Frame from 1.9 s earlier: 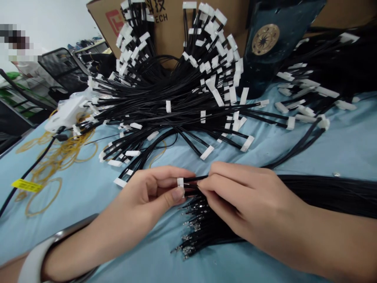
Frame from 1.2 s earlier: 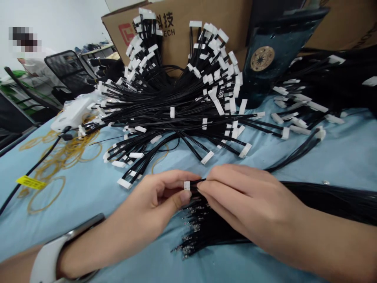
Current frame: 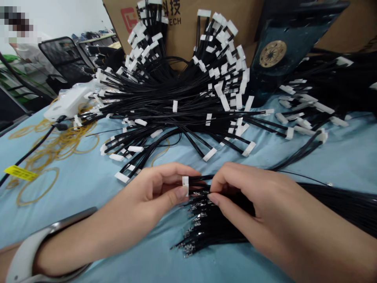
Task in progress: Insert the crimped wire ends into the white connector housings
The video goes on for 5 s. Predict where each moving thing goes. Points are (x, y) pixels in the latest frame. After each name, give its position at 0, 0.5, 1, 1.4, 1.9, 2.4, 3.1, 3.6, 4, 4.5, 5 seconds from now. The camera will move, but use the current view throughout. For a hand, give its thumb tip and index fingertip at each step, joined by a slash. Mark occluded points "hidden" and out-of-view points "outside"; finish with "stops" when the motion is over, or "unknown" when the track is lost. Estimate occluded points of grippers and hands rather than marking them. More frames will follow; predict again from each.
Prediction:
white connector housing with black wires: (186, 184) (184, 184) (185, 187) (184, 185) (184, 187) (185, 188) (187, 194) (185, 187) stops
black crimped wire: (207, 194) (211, 187) (211, 196) (208, 195) (203, 194) (202, 199) (200, 202) (212, 197) hidden hidden hidden
left hand: (196, 187)/(203, 180) (196, 187)/(202, 180) (196, 191)/(201, 180) (193, 188)/(199, 183) (196, 190)/(198, 185) (195, 193)/(201, 186) (195, 197)/(204, 190) (195, 191)/(202, 185) (193, 191)/(197, 183) (196, 190)/(199, 180) (196, 189)/(202, 185)
right hand: (217, 187)/(220, 209) (220, 181)/(219, 196) (219, 193)/(224, 210) (219, 191)/(222, 210) (210, 191)/(215, 215) (210, 194)/(217, 217) (208, 198)/(217, 222) (209, 209)/(202, 202) (222, 202)/(227, 224) (210, 189)/(202, 208) (211, 188)/(205, 191)

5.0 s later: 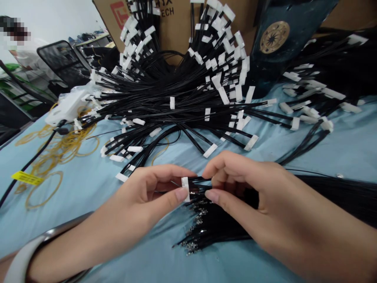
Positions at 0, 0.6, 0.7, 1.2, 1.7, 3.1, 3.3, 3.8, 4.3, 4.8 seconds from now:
white connector housing with black wires: (186, 186) (186, 188) (186, 189) (188, 194) (190, 194) (189, 193) stops
left hand: (196, 187)/(202, 182) (199, 190)/(203, 184) (199, 191)/(203, 183) (210, 202)/(222, 186) (200, 201)/(221, 192) (199, 198)/(212, 190) (205, 196)/(220, 183) (198, 193)/(202, 185) (200, 194)/(203, 185) (200, 195)/(205, 186)
right hand: (212, 185)/(205, 189) (206, 190)/(198, 186) (202, 190)/(197, 187) (207, 196)/(195, 205) (208, 197)/(202, 210) (208, 197)/(198, 204) (205, 190)/(195, 197) (209, 191)/(196, 195) (211, 191)/(193, 187) (206, 191)/(192, 194)

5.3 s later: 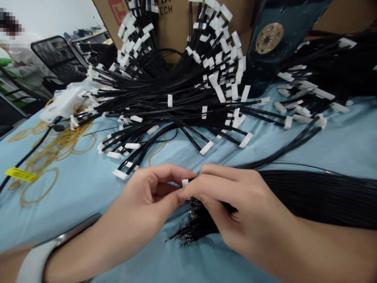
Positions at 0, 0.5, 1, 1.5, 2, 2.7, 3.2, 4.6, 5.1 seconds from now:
white connector housing with black wires: (185, 184) (185, 188) (184, 183) (184, 183) (185, 187) (187, 190) (187, 189) (124, 145) (183, 178)
black crimped wire: hidden hidden hidden (210, 186) (206, 191) (203, 192) (202, 189) hidden hidden
left hand: (198, 189)/(201, 185) (193, 188)/(197, 182) (195, 184)/(198, 177) (195, 183)/(197, 176) (196, 185)/(201, 180) (198, 191)/(204, 184) (197, 190)/(203, 182) (137, 142)/(132, 131) (196, 177)/(189, 194)
right hand: (209, 192)/(180, 203) (216, 180)/(209, 202) (237, 218)/(214, 220) (219, 185)/(222, 207) (219, 187)/(223, 209) (207, 185)/(216, 210) (205, 183)/(212, 207) unknown

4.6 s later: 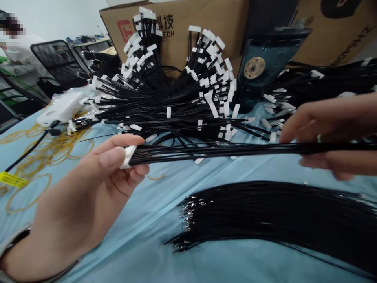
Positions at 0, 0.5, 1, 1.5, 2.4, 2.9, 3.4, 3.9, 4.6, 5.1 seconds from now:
white connector housing with black wires: (129, 156) (180, 187) (179, 184) (179, 188) (182, 192) (180, 193) (181, 195) (181, 196) (182, 198) (184, 202)
black crimped wire: hidden hidden hidden (207, 194) (206, 192) (204, 194) (203, 194) (202, 196) (203, 198) (200, 199)
left hand: (140, 154)/(137, 144) (191, 186)/(184, 203) (192, 194)/(186, 201) (188, 185)/(187, 193) (189, 191)/(189, 192) (190, 192)/(189, 194) (191, 194)/(196, 197) (189, 197)/(192, 194) (190, 198)/(193, 194) (194, 203)/(198, 201)

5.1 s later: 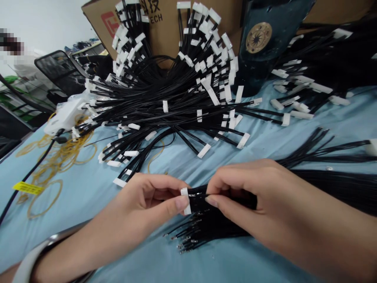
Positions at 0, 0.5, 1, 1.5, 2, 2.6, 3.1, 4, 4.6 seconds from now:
white connector housing with black wires: (186, 200) (184, 192) (186, 196) (186, 196) (184, 194) (184, 193) (184, 194) (183, 193) (181, 192)
left hand: (197, 201)/(201, 198) (196, 196)/(196, 192) (198, 199)/(196, 195) (197, 198)/(197, 194) (193, 194)/(191, 190) (192, 192)/(193, 191) (193, 194)/(195, 192) (191, 194)/(194, 193) (192, 190)/(191, 192)
right hand: (211, 192)/(220, 216) (207, 189)/(215, 210) (210, 190)/(222, 215) (208, 189)/(219, 215) (205, 196)/(211, 216) (212, 194)/(226, 223) (212, 195)/(231, 226) (211, 190)/(215, 211) (215, 190)/(209, 207)

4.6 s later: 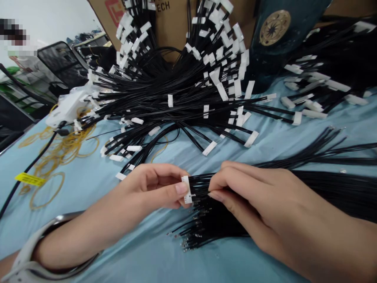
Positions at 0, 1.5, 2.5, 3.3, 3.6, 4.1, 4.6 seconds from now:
black crimped wire: (205, 193) (206, 192) (208, 186) (205, 188) (206, 190) (208, 181) (207, 194)
left hand: (199, 188)/(197, 189) (204, 199)/(199, 190) (200, 189)/(199, 185) (199, 192)/(200, 191) (202, 190)/(202, 193) (198, 185)/(199, 189) (198, 187)/(197, 190)
right hand: (222, 188)/(214, 205) (210, 190)/(214, 215) (216, 184)/(217, 205) (211, 186)/(211, 207) (213, 187)/(216, 210) (217, 175)/(217, 197) (216, 194)/(224, 219)

